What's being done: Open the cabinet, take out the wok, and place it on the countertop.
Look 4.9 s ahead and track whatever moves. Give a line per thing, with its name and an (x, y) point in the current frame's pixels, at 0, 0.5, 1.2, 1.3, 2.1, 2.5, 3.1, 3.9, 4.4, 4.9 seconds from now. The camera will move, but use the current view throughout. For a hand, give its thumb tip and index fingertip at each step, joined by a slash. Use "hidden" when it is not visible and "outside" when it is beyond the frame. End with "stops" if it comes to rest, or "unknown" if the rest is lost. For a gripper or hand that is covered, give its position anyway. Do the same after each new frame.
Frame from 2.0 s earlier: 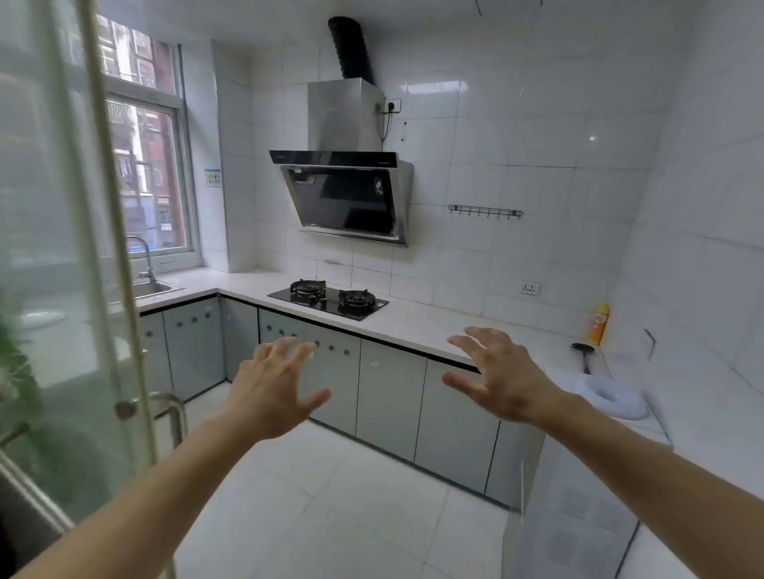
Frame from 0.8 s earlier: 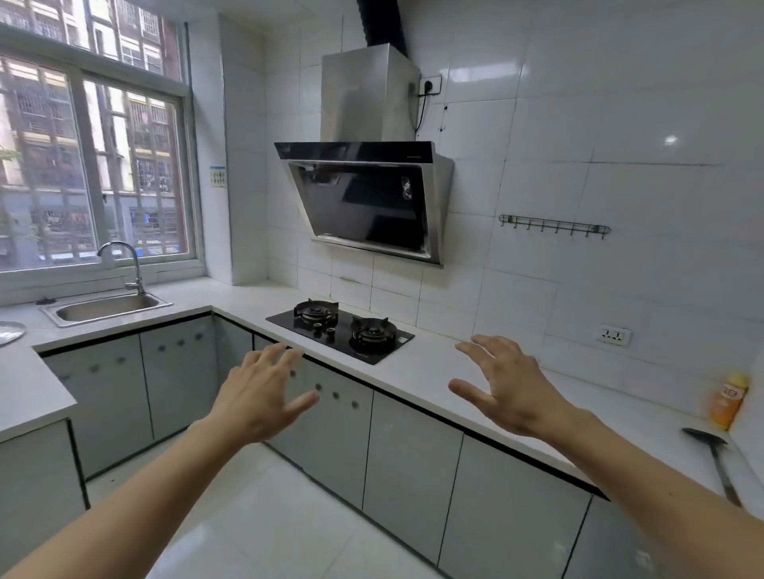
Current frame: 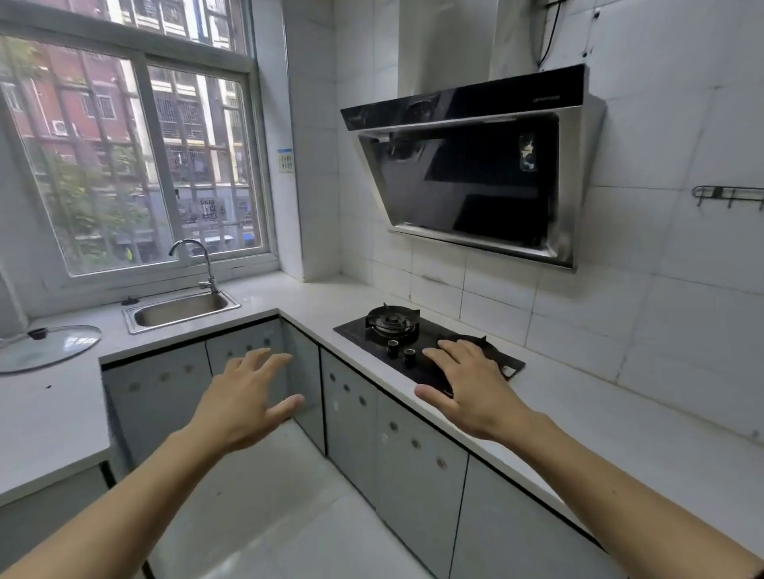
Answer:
grey cabinet door: (306, 380) (306, 380) (306, 380) (306, 380) (306, 380) (306, 380) (299, 365) (288, 363) (276, 351) (259, 356)
left hand: (303, 396)/(290, 352) (250, 327)/(240, 304) (272, 297)/(265, 287) (278, 293)/(270, 283) (280, 298)/(280, 298) (292, 311)/(294, 320) (296, 322)/(308, 335) (282, 337)/(275, 340) (256, 340)/(258, 333) (226, 345)/(235, 338)
right hand: (415, 385)/(426, 345) (323, 316)/(334, 295) (311, 291)/(320, 283) (311, 282)/(321, 280) (308, 302)/(316, 297) (311, 321)/(316, 315) (317, 333)/(319, 325) (305, 331)/(312, 323) (292, 332)/(302, 320) (289, 334)/(302, 320)

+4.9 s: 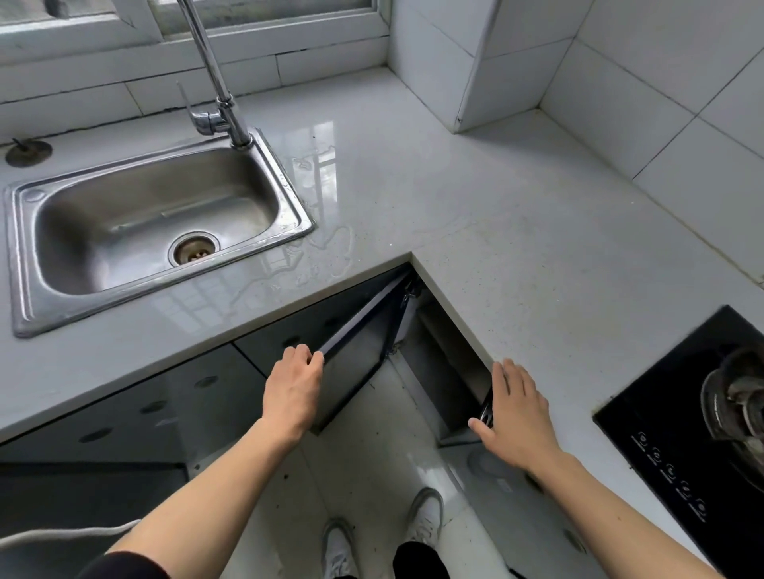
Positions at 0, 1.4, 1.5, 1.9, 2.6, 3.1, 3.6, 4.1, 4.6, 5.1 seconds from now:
grey cabinet door: (356, 351) (339, 331) stops
black wok with long handle: hidden hidden hidden hidden hidden (471, 355) (471, 355) (449, 368) (449, 373) (445, 375)
left hand: (289, 403)/(308, 375) (355, 369)/(346, 332) (372, 362)/(366, 326) (392, 369)/(395, 354) (437, 366)/(446, 343) (449, 363)/(457, 343) (443, 358)/(455, 341) (430, 360)/(434, 353) (426, 362)/(431, 357) (405, 384)/(408, 375)
right hand: (467, 413)/(501, 358) (482, 385)/(501, 358) (486, 386)/(500, 359) (453, 424)/(468, 399) (456, 394)/(474, 379) (487, 390)/(497, 369) (474, 411)/(480, 384) (457, 443)/(458, 416) (458, 434)/(461, 411) (457, 459)/(452, 431)

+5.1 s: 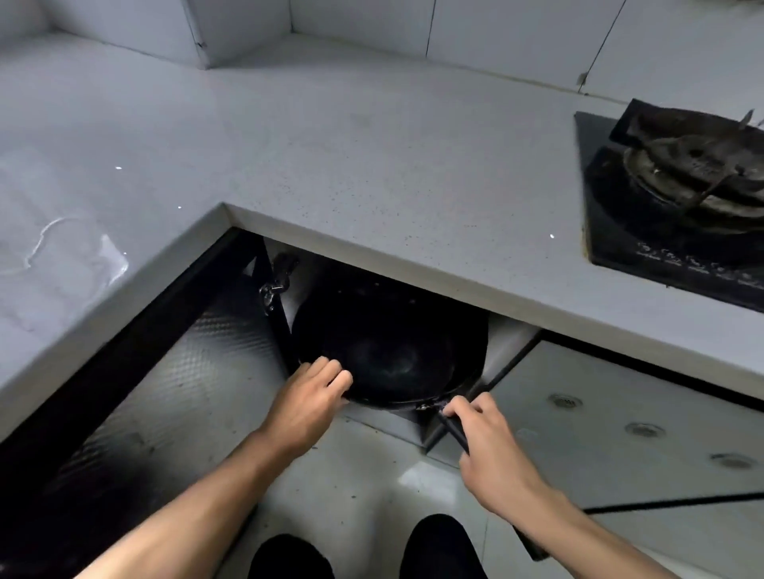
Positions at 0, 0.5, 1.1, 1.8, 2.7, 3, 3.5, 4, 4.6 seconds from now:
black wok with long handle: (389, 340) (359, 421) hidden hidden hidden hidden outside outside outside
left hand: (344, 408)/(340, 393) (313, 547)/(305, 514) outside unknown
right hand: (475, 450)/(444, 417) (565, 577)/(488, 511) outside unknown

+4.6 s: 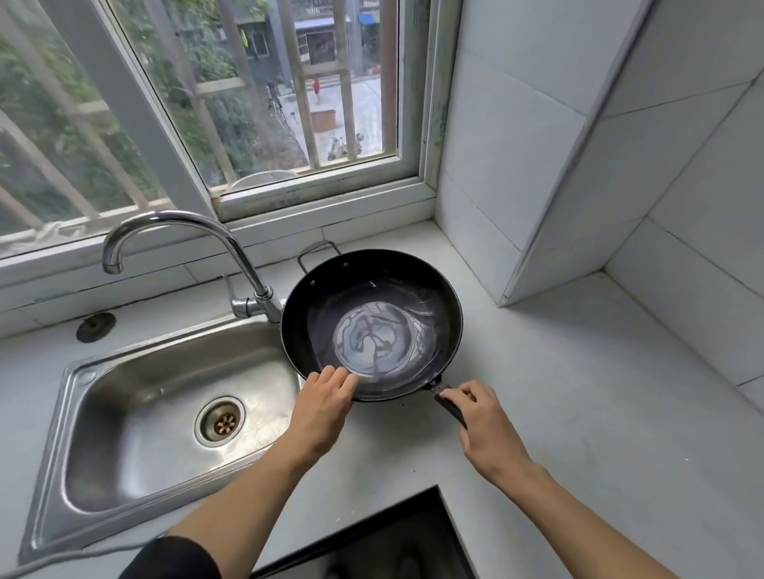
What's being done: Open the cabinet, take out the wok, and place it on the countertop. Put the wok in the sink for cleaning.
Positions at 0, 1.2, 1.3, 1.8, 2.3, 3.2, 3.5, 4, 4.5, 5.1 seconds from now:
grey cabinet door: (352, 537) (352, 537) (352, 537) (362, 513) (358, 520) outside outside outside outside outside
left hand: (339, 410)/(346, 400) outside outside outside outside outside outside outside outside outside
right hand: (472, 426)/(441, 391) outside outside outside outside outside outside outside outside outside

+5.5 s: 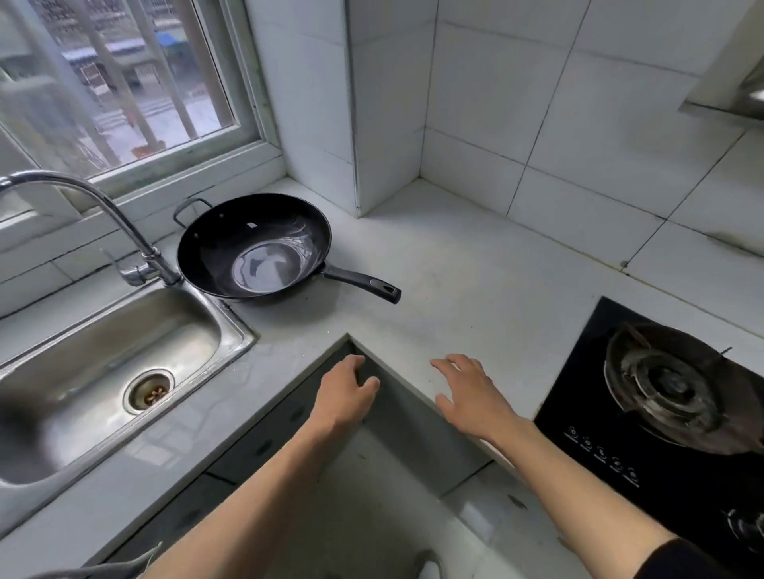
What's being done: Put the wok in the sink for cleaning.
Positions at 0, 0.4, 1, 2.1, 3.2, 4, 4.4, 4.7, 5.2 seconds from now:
black wok with long handle: (254, 247) (254, 247) (254, 247) (262, 252) (310, 295) (308, 306) (251, 331) (174, 354) (114, 385)
left hand: (373, 377)/(364, 355) (261, 326)/(249, 297) (146, 327)/(133, 310) (209, 320)/(212, 300) (230, 294)/(250, 276) (208, 285)/(230, 266) (127, 361)/(149, 322) (20, 417)/(43, 365) outside
right hand: (438, 392)/(434, 356) (348, 335)/(347, 295) (253, 293)/(243, 260) (337, 284)/(324, 268) (405, 301)/(381, 269) (409, 294)/(375, 274) (355, 270)/(316, 265) (278, 265)/(236, 270) (206, 292)/(161, 300)

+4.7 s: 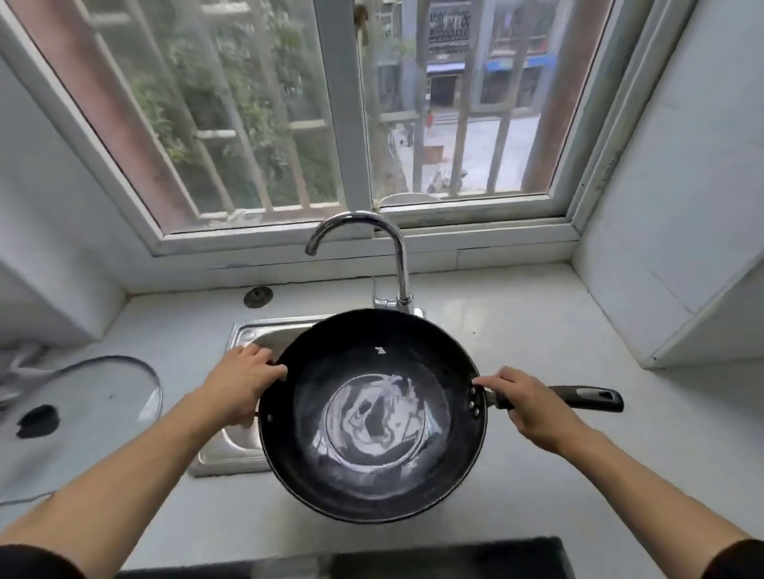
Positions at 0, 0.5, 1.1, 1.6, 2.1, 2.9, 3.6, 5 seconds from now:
black wok with long handle: (372, 415) (294, 387) (301, 378) stops
left hand: (253, 417)/(288, 376) (203, 384)/(236, 360) (220, 379)/(246, 357) (224, 376)/(247, 351) (205, 406)/(233, 370) stops
right hand: (526, 407)/(476, 383) (432, 379)/(392, 360) (428, 370)/(389, 352) (411, 378)/(391, 358) (372, 312)/(365, 289) (378, 313)/(371, 302) (380, 309)/(367, 300) (376, 306)/(368, 299)

